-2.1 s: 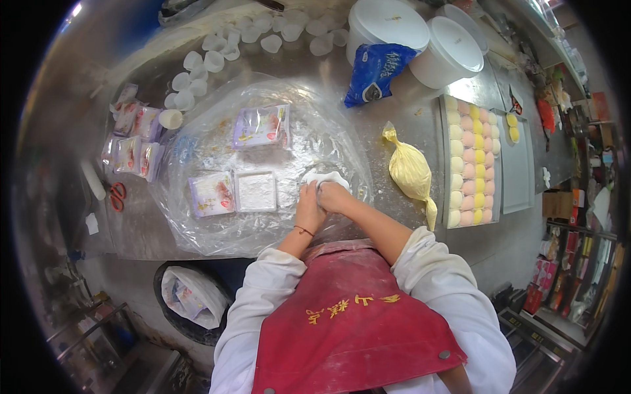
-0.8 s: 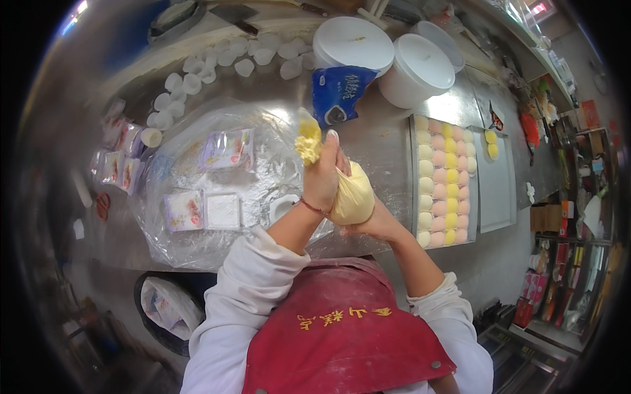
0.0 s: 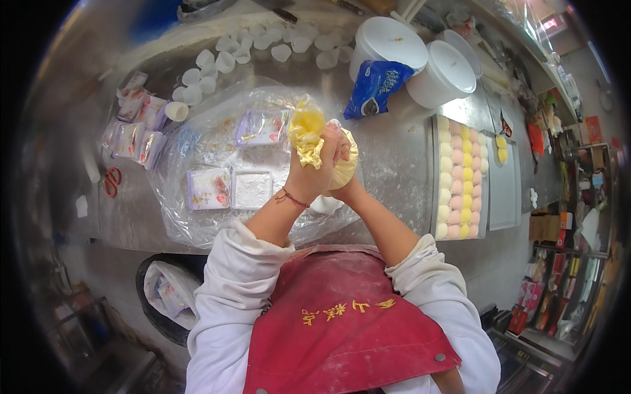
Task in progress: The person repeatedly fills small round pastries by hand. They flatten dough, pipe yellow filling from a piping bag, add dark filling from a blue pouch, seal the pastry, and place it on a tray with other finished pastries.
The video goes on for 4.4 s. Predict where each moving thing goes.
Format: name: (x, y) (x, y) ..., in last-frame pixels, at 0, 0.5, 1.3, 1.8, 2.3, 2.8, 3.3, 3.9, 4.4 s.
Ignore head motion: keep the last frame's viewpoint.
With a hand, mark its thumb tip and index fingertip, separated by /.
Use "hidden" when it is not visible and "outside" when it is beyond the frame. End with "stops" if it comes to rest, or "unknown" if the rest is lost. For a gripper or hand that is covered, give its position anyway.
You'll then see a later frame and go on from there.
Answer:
yellow piping bag: (338, 158) (343, 162) (343, 159) (350, 158) (407, 180) (411, 180) (417, 176) stops
blue pouch of cookie crumbs: (376, 88) (376, 88) (376, 88) (376, 88) (376, 88) (379, 92) (412, 136) (377, 201) (375, 202)
left hand: (334, 126)/(334, 156) (339, 133)/(335, 162) (337, 132)/(333, 162) (342, 135)/(340, 157) (416, 168)/(401, 154) (365, 77)/(357, 79) (418, 104)/(403, 115) (348, 222)/(352, 208) (347, 224)/(352, 209)
right hand: (308, 167)/(315, 148) (316, 169)/(327, 139) (313, 166)/(323, 146) (324, 164)/(330, 142) (391, 207)/(391, 191) (416, 200)/(429, 189) (414, 162)/(387, 149) (403, 210)/(416, 198) (399, 212)/(413, 199)

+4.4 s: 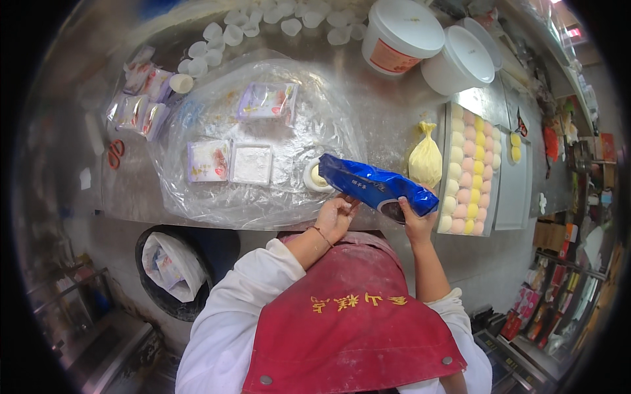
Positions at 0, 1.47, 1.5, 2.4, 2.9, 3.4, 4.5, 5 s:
blue pouch of cookie crumbs: (378, 186) (381, 182) (383, 179) (411, 79) (405, 71) stops
left hand: (347, 206)/(354, 191) (340, 203)/(346, 186) (340, 203)/(346, 186) (380, 126)/(383, 96) (303, 172)/(308, 163) (296, 176)/(295, 174) (320, 181)/(317, 177) (316, 180)/(309, 167)
right hand: (402, 198)/(418, 187) (403, 194)/(418, 184) (405, 193)/(418, 184) (416, 112)/(393, 100) (343, 173)/(338, 173) (335, 174)/(337, 176) (324, 184)/(322, 179) (332, 169)/(334, 172)

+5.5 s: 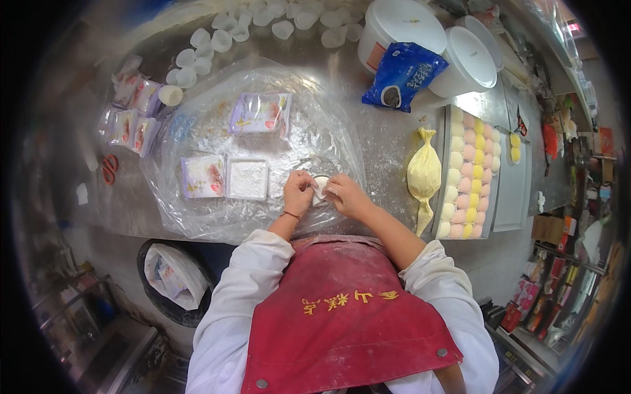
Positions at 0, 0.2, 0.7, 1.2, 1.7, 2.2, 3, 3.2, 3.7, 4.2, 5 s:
white dough wrapper / pastry: (320, 187) (321, 187) (321, 187) (318, 186) (305, 191) (309, 190) (317, 189) (318, 189) (317, 188) (317, 188) hidden
small round metal mold: (321, 175) (321, 175) (321, 175) (321, 175) (321, 175) (321, 175) (321, 175) (321, 175) hidden hidden (302, 195)
white fluted paper liner: (333, 37) (333, 37) (333, 37) (333, 37) (333, 37) (333, 37) (339, 167) (330, 210) (323, 198) (317, 190) (295, 197)
left hand: (313, 188)/(315, 182) (311, 190)/(316, 189) (309, 187)/(314, 186) (311, 192)/(314, 189) (314, 198)/(313, 190) (277, 77)/(277, 73) (307, 169)/(318, 171) (304, 209)/(313, 210) (306, 184)/(303, 189) (305, 177)/(299, 175) (292, 175)/(307, 159)
right hand: (329, 196)/(327, 193) (333, 198)/(333, 192) (333, 208)/(329, 199) (329, 176)/(324, 177) (305, 193)/(301, 174) (301, 211)/(293, 183) (360, 160)/(344, 158) (336, 202)/(328, 203) (334, 182)/(330, 189) (329, 172)/(334, 180) (304, 214)/(309, 183)

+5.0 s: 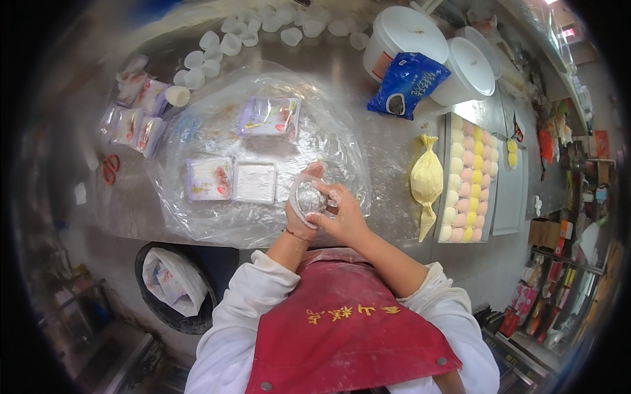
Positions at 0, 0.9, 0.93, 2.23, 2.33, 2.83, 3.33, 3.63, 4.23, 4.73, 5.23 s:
white dough wrapper / pastry: hidden (271, 205) (274, 204) (483, 197) (481, 196) (482, 187) (489, 182) (489, 182) hidden hidden hidden
small round metal mold: (311, 198) (307, 183) (307, 183) (307, 183) (307, 183) (307, 183) (307, 183) (307, 183) (307, 183) (314, 178) (336, 188)
white fluted paper liner: (304, 200) (270, 208) (273, 207) (485, 198) (483, 197) (482, 189) (489, 182) (489, 182) hidden hidden hidden
white dough wrapper sheet: hidden (255, 177) (255, 177) (255, 177) (255, 177) (255, 177) (255, 177) (255, 177) (255, 177) (265, 181) (255, 161)
left hand: (300, 178)/(314, 163) (255, 182)/(277, 164) (257, 181)/(280, 163) (483, 186)/(479, 193) (481, 185)/(475, 192) (489, 173)/(481, 179) (487, 165)/(482, 170) (434, 193)/(432, 193) (243, 185)/(237, 177) (258, 180)/(253, 172) (258, 170)/(254, 158)
right hand: (312, 217)/(318, 186) (329, 184)/(334, 180) (328, 186)/(335, 178) (483, 206)/(481, 204) (482, 205)/(479, 203) (476, 198)/(473, 197) (478, 187)/(473, 187) (487, 194)/(483, 192) (353, 201)/(352, 188) (327, 195)/(323, 183) (334, 187)/(337, 176)

